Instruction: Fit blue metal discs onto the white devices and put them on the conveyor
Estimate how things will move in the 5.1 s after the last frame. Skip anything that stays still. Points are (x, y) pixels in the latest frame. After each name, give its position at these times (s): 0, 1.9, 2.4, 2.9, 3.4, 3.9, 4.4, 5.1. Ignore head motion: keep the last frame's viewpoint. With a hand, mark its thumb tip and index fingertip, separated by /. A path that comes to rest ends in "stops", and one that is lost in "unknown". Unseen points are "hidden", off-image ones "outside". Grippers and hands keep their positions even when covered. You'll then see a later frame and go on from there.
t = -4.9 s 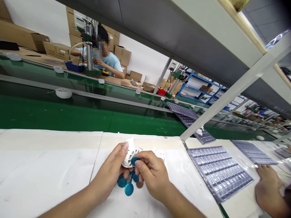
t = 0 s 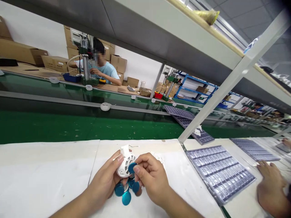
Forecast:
white round device: (126, 164) hidden hidden (91, 106) stops
white round device: hidden hidden (231, 145) (200, 149) (148, 157) (104, 151) (117, 153) (118, 156)
blue metal disc: (132, 168) hidden hidden (103, 114) hidden hidden hidden hidden
blue metal disc: hidden hidden hidden hidden hidden hidden (131, 153) (125, 161)

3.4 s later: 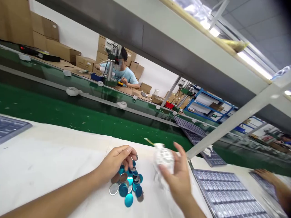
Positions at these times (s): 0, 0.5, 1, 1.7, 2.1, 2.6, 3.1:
white round device: (164, 159) (123, 145) (133, 150) (134, 152) (138, 157) (139, 158) (139, 162)
blue metal disc: hidden hidden (142, 154) (136, 160) (136, 166) (139, 164) (140, 168)
left hand: (134, 147)/(137, 154) (120, 136)/(128, 144) (130, 143)/(132, 147) (135, 149)/(135, 149) (139, 160)/(141, 155) (139, 157)/(142, 157) (139, 157)/(138, 152)
right hand: (163, 163)/(176, 146) (139, 161)/(133, 158) (143, 154)/(142, 150) (135, 160)/(134, 158) (138, 164)/(137, 149) (141, 168)/(134, 154) (137, 167)/(134, 156)

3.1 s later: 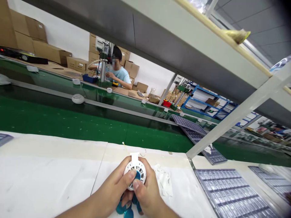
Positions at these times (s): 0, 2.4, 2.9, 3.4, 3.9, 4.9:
white round device: (135, 173) (103, 106) stops
white round device: hidden hidden (127, 169) (113, 147) (124, 157) (130, 160)
left hand: (135, 165)/(136, 157) (134, 184)/(139, 174) (126, 151)/(135, 161) (112, 139)/(118, 143) (121, 144)/(127, 146) (126, 167)/(127, 150)

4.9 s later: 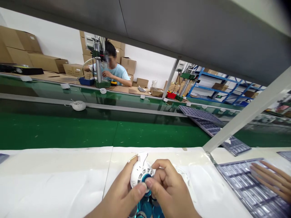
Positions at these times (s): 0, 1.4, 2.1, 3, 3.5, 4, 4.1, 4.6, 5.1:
white round device: (141, 176) (83, 122) stops
white round device: hidden hidden (120, 165) (141, 186) (146, 194) (162, 210) (162, 208) (155, 194) (144, 174)
blue metal disc: hidden hidden hidden (147, 187) (147, 187) (157, 203) (157, 204) (151, 200) (139, 171)
left hand: (138, 183)/(136, 158) (121, 146)/(126, 145) (119, 148)/(129, 150) (143, 172)/(148, 163) (150, 183)/(149, 162) (164, 206)/(153, 167) (164, 206)/(152, 168) (159, 195)/(154, 166) (134, 158)/(150, 159)
right hand: (147, 179)/(149, 172) (265, 163)/(280, 161) (152, 182)/(140, 180) (150, 188)/(146, 184) (151, 190)/(148, 164) (164, 209)/(153, 181) (165, 212)/(153, 183) (156, 204)/(153, 181) (162, 170)/(154, 164)

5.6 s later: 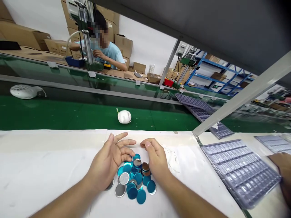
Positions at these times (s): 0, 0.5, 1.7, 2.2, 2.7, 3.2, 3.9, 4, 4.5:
pile of blue metal discs: (135, 179) (133, 179) (127, 163) (129, 159) (138, 158) (141, 154) (142, 158) (142, 156) (140, 153)
left hand: (116, 135)/(128, 135) (127, 207)/(141, 147) (141, 163)/(132, 133) (124, 138)/(132, 139) (138, 184)/(138, 141) (134, 181)/(135, 144) (146, 168)/(140, 133) (144, 164)/(141, 134) (138, 155)/(141, 135)
right hand: (147, 142)/(142, 147) (134, 201)/(123, 151) (118, 168)/(122, 140) (130, 159)/(123, 149) (137, 151)/(132, 147) (144, 136)/(144, 136) (143, 141)/(141, 136) (144, 140)/(142, 137) (145, 137)/(143, 137)

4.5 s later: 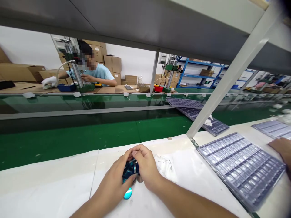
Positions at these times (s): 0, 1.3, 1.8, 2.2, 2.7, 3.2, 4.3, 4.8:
pile of blue metal discs: (131, 171) (140, 174) (137, 181) (137, 183) (135, 182) (133, 178) (127, 184) (123, 177)
left hand: (131, 173)/(132, 150) (138, 201)/(145, 168) (137, 192)/(140, 172) (140, 217)/(148, 185) (135, 204)/(140, 172) (131, 193)/(138, 171) (126, 167)/(130, 172) (119, 159)/(128, 163)
right hand: (133, 153)/(132, 154) (156, 173)/(153, 170) (147, 178)/(142, 172) (156, 167)/(152, 164) (150, 188)/(146, 166) (140, 185)/(139, 173) (131, 178)/(132, 179) (125, 180)/(122, 175)

